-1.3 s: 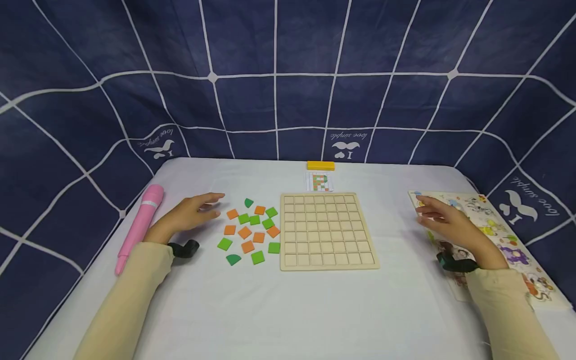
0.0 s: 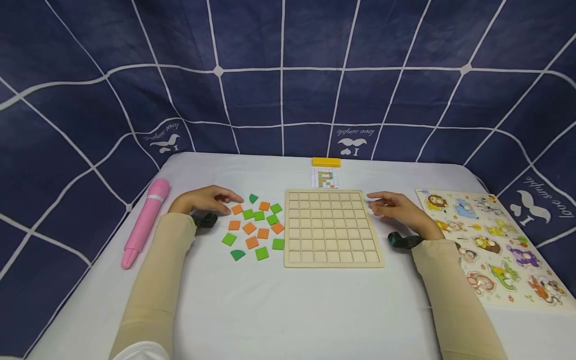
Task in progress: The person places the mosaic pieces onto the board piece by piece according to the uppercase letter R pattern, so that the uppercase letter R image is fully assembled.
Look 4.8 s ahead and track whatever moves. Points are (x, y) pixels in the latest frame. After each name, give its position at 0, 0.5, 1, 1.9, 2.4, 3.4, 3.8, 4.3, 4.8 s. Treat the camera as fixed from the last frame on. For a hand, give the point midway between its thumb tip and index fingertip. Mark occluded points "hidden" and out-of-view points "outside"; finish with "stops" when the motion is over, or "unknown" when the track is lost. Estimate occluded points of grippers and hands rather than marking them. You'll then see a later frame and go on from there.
orange square tile: (237, 210) (237, 210) (238, 208) (249, 192) (265, 186) (304, 193) (310, 196) (314, 203) (315, 204)
left hand: (230, 209) (230, 210) (228, 210) (240, 193) (257, 188) (298, 195) (306, 199) (309, 205) (311, 206)

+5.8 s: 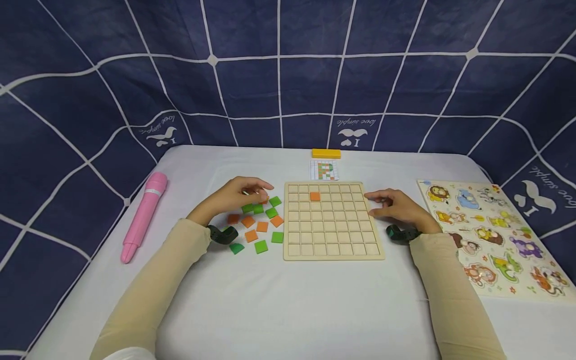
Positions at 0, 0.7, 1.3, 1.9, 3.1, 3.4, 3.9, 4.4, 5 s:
light green square tile: (228, 233) (228, 233) (228, 233) (228, 233) (231, 227) (242, 220) (269, 207) (292, 195) (318, 186)
left hand: (264, 194) (227, 209) (222, 222) (219, 236) (221, 232) (231, 224) (260, 209) (285, 198) (313, 188)

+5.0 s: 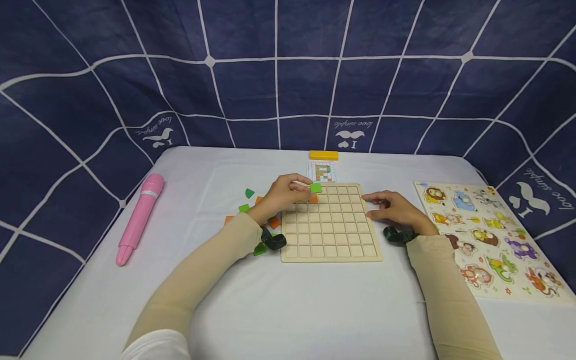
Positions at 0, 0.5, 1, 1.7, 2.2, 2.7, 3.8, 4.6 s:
light green square tile: (316, 188) (323, 187) (321, 193) (323, 198) stops
left hand: (310, 189) (319, 189) (317, 195) (318, 199) (317, 197) (300, 194) (235, 202) (223, 209)

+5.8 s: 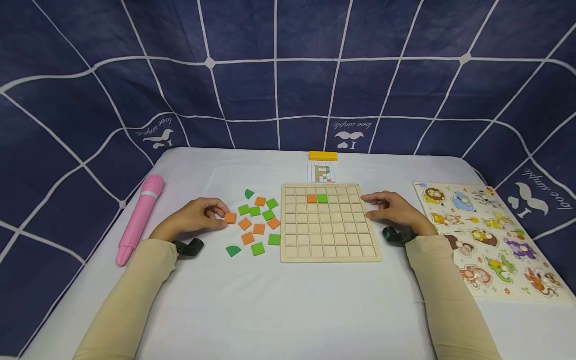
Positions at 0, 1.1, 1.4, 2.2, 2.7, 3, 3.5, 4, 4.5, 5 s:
orange square tile: (230, 218) (280, 197) (299, 191) (329, 192) (333, 197) stops
left hand: (222, 222) (274, 198) (294, 193) (326, 194) (330, 200) (329, 201) (329, 200) (313, 189) (266, 179) (242, 176)

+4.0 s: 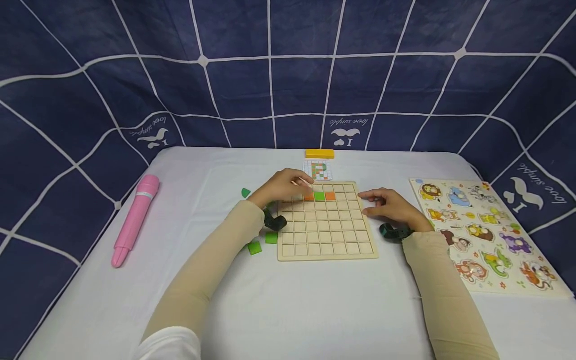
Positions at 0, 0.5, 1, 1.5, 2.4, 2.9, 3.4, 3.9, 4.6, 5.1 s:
dark green quarter-circle tile: (246, 192) (246, 192) (246, 192) (246, 192) (243, 192) (243, 188) (251, 185) (269, 183) (314, 178) (335, 186)
left hand: (310, 187) (263, 177) (239, 175) (238, 183) (238, 192) (238, 186) (245, 185) (268, 179) (310, 175) (332, 183)

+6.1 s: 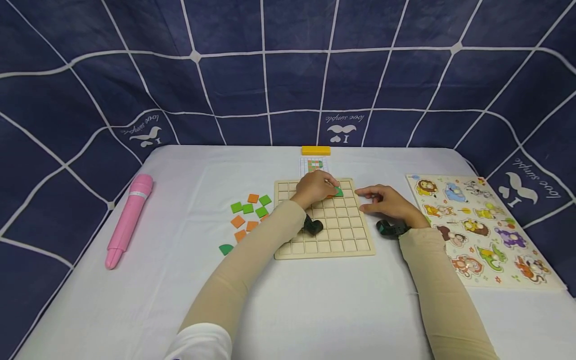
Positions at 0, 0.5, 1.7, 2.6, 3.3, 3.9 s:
left hand: (336, 189) (335, 192) (273, 187) (236, 187) (228, 202) (224, 208)

